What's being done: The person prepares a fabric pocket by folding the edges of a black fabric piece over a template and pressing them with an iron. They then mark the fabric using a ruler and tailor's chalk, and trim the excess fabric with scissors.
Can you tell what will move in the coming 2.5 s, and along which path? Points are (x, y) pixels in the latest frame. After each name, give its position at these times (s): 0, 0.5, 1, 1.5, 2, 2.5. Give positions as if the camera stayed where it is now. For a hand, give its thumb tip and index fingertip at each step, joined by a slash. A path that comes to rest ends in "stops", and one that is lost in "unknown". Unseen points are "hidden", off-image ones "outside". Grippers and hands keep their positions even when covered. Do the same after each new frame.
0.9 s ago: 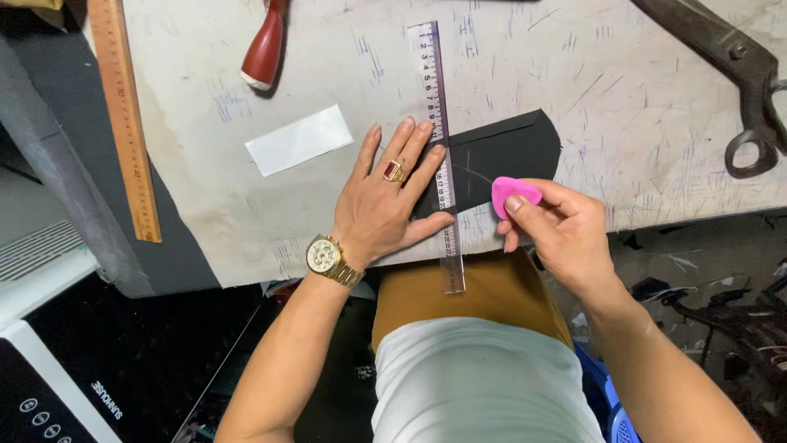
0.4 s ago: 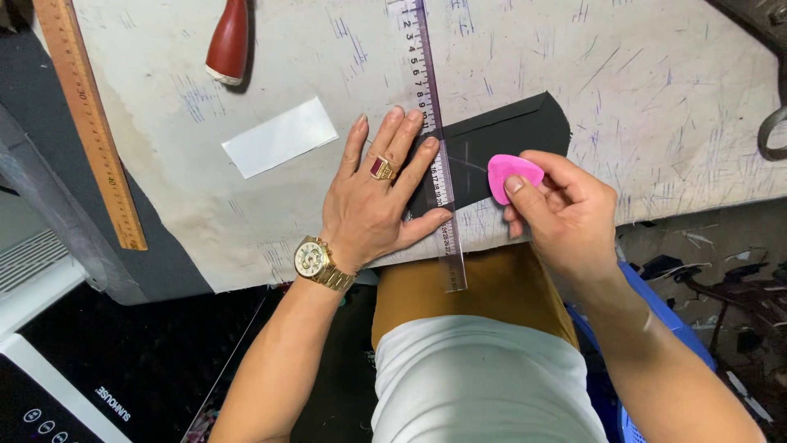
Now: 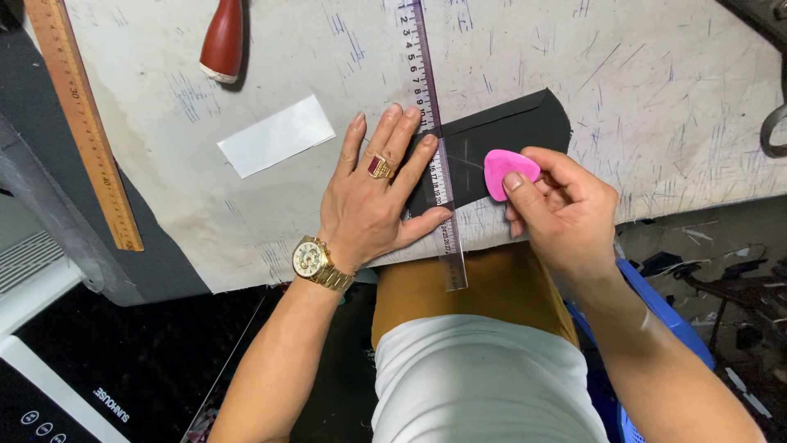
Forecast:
clear plastic ruler: (435, 143) (433, 144) (431, 144) (430, 146) (430, 145) (288, 117)
pink tailor's chalk: (509, 174) (497, 166) (462, 133) (458, 176) (464, 207) (636, 144)
left hand: (456, 208)/(438, 137) (454, 208)/(436, 137) (454, 208)/(434, 138) (451, 206)/(433, 137) (451, 206)/(433, 137) (355, 174)/(357, 154)
right hand: (513, 182)/(522, 158) (503, 176)/(515, 151) (465, 141)/(473, 113) (459, 181)/(464, 162) (465, 216)/(469, 204) (654, 142)/(671, 112)

